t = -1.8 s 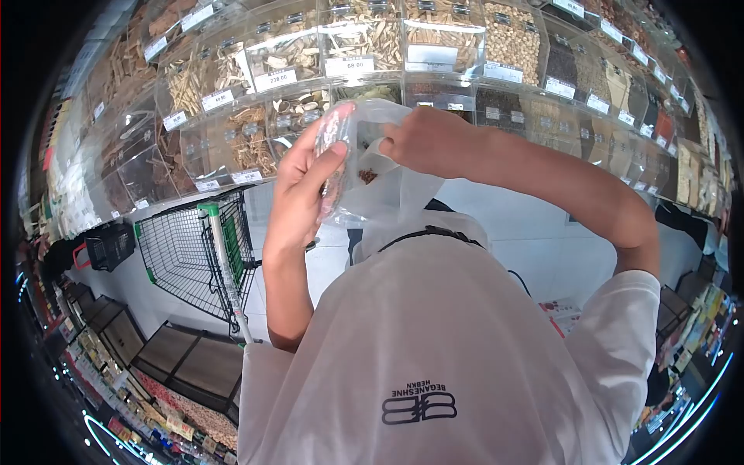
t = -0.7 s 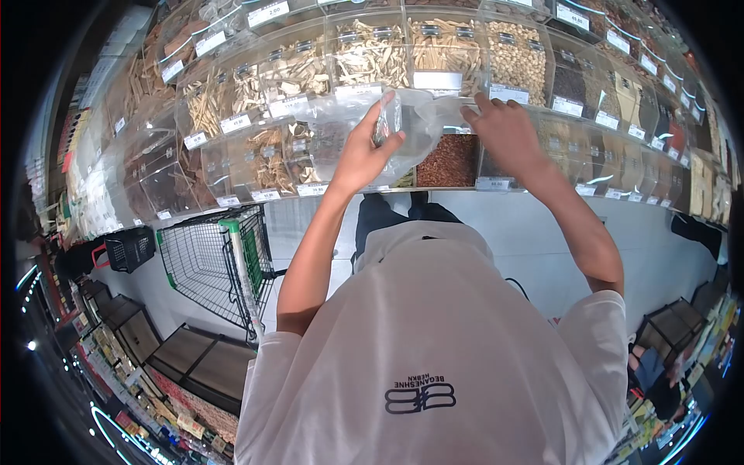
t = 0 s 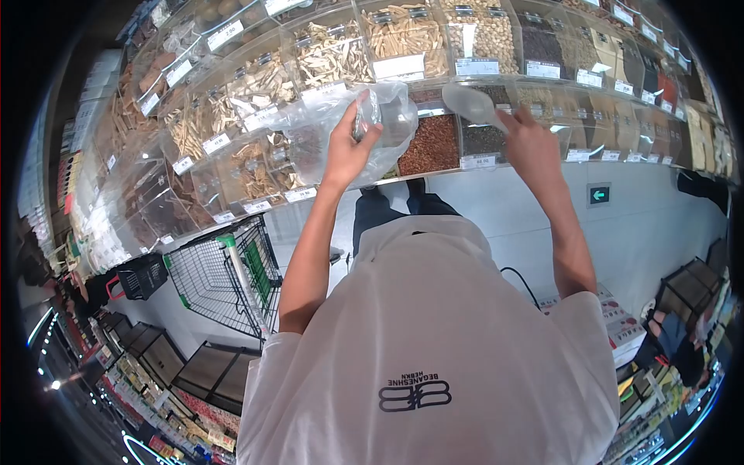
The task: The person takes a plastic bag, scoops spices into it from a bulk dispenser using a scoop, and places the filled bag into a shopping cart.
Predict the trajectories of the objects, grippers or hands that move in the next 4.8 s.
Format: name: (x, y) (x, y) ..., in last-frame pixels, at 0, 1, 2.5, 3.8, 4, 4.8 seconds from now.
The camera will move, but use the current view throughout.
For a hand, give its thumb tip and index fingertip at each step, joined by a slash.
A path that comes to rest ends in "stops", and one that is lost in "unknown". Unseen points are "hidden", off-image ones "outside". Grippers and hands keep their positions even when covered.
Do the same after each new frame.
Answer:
clear plastic bag: (355, 131) (361, 127) (322, 136) (351, 122) (351, 122) (339, 135)
translucent plastic scoop: (477, 107) (435, 154) (367, 104) (444, 153) (446, 156) (454, 129)
left hand: (381, 126)/(367, 93) (361, 134)/(351, 111) (347, 135)/(330, 113) (354, 131)/(337, 111) (355, 133)/(340, 112) (360, 137)/(348, 114)
right hand: (515, 138)/(502, 116) (448, 175)/(449, 157) (403, 116)/(377, 101) (460, 173)/(459, 156) (459, 178)/(459, 160) (496, 158)/(488, 131)

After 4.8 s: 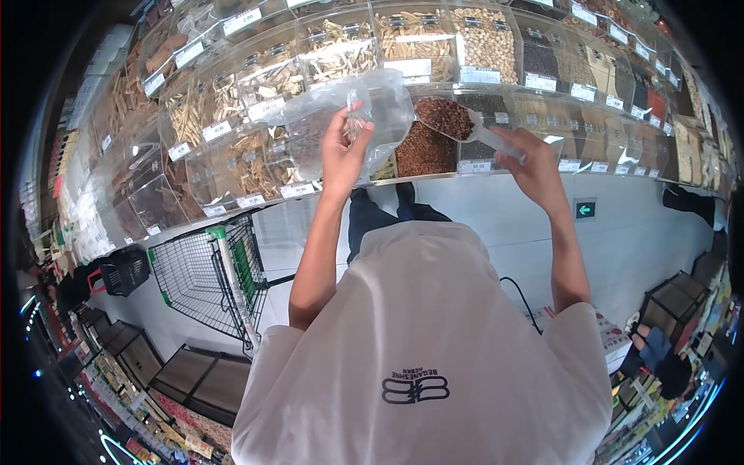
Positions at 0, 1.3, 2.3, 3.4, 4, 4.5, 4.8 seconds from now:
clear plastic bag: (351, 123) (355, 123) (366, 118) (359, 126) (350, 128) (366, 119) (365, 120)
translucent plastic scoop: (463, 126) (408, 104) (432, 149) (466, 130) (466, 140) (428, 150) (440, 152)
left hand: (373, 127)/(361, 105) (386, 137)/(380, 117) (380, 123)/(374, 111) (381, 120)/(377, 107) (369, 121)/(365, 108) stops
right hand: (500, 155)/(495, 129) (437, 112)/(420, 98) (442, 166)/(440, 150) (502, 157)/(496, 132) (506, 162)/(497, 138) (434, 165)/(434, 150) (455, 174)/(455, 157)

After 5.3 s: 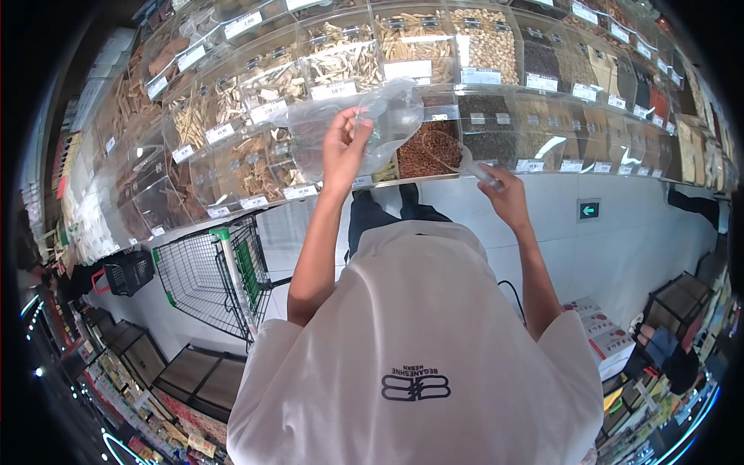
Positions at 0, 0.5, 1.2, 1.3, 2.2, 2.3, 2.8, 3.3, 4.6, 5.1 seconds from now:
clear plastic bag: (358, 126) (344, 133) (358, 124) (361, 122) (361, 126) (360, 128) (344, 129) (351, 125) (360, 125) (348, 132)
translucent plastic scoop: (457, 157) (392, 119) (441, 156) (431, 153) (450, 158) (456, 158) (397, 117) (462, 146) (451, 156) (398, 115)
right hand: (482, 185)/(482, 165) (429, 131)/(410, 113) (459, 177)/(454, 166) (439, 170)/(437, 157) (469, 185)/(471, 166) (478, 186)/(479, 167) (438, 132)/(419, 113) (499, 169)/(490, 149) (472, 186)/(474, 167) (438, 132)/(422, 118)

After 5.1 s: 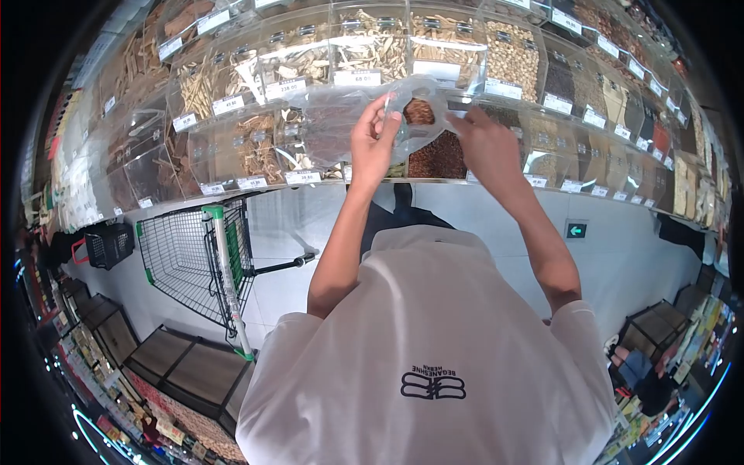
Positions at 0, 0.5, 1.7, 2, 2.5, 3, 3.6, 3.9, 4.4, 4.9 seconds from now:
clear plastic bag: (378, 121) (375, 122) (395, 114) (389, 118) (371, 121) (395, 113) (402, 112) (398, 115) (383, 118) (381, 117)
translucent plastic scoop: (430, 113) (472, 163) (467, 164) (485, 143) (471, 105) (443, 156) (457, 158) (463, 163) (450, 117) (483, 160)
right hand: (468, 136)/(454, 120) (500, 186)/(496, 166) (486, 194)/(490, 176) (515, 179)/(516, 156) (515, 141)/(506, 116) (455, 178)/(454, 165) (470, 184)/(474, 167) (485, 194)/(487, 176) (487, 148)/(478, 126) (516, 191)/(512, 169)

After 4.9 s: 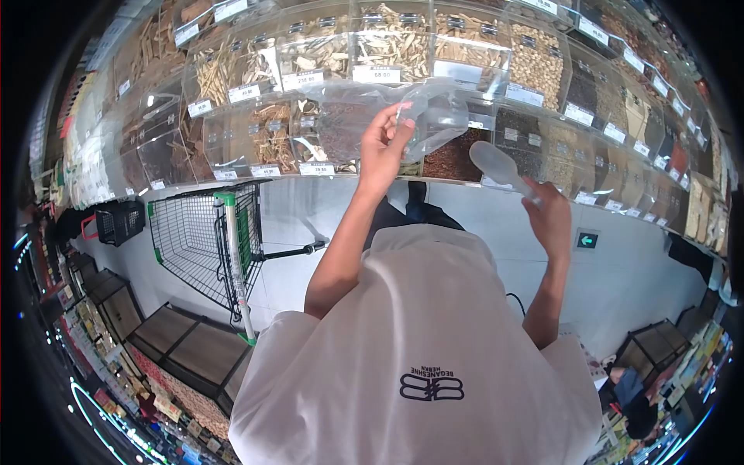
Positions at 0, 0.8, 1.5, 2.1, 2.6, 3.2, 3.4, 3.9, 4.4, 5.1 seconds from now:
clear plastic bag: (398, 119) (414, 116) (397, 119) (390, 119) (392, 111) (298, 118) (296, 124) (287, 133) (303, 140) (218, 215)
translucent plastic scoop: (499, 167) (461, 162) (472, 127) (469, 175) (451, 153) stops
left hand: (413, 122)/(409, 106) (412, 121)/(407, 105) (417, 120)/(414, 105) (382, 119)/(379, 105) (371, 126)/(366, 111) (221, 115)/(230, 93) (233, 152)/(240, 124) (295, 129)/(299, 122) (307, 145)/(310, 141) (183, 216)/(192, 209)
right hand: (529, 202)/(527, 179) (478, 187)/(482, 171) (504, 161)/(498, 139) (495, 202)/(495, 183) (461, 151)/(467, 139) (352, 84)/(339, 86) (338, 88)/(329, 94) (254, 185)/(253, 176) (377, 176)/(376, 174) (344, 172)/(335, 183)

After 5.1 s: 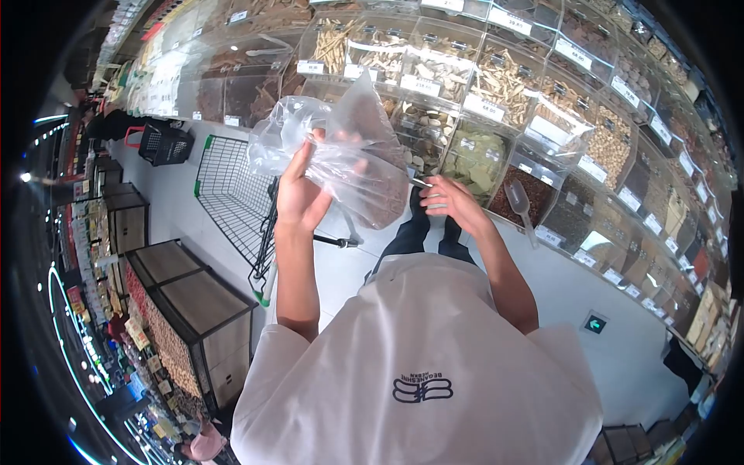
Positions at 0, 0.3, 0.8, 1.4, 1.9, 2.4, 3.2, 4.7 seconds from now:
clear plastic bag: (343, 157) (313, 196) (238, 219) (188, 213) (167, 196) (151, 176) (142, 185) (278, 205)
left hand: (305, 141)/(321, 139) (262, 199)/(279, 191) (216, 207)/(222, 210) (191, 208)/(196, 203) (163, 207)/(174, 188) (136, 181)/(140, 166) (95, 181)/(105, 162) (275, 213)/(277, 209)
right hand: (440, 177)/(424, 184) (379, 171)/(356, 177) (264, 202)/(252, 182) (238, 209)/(238, 190) (166, 185)/(169, 179) (150, 150)/(153, 142) (193, 143)/(197, 138) (447, 246)/(453, 243)

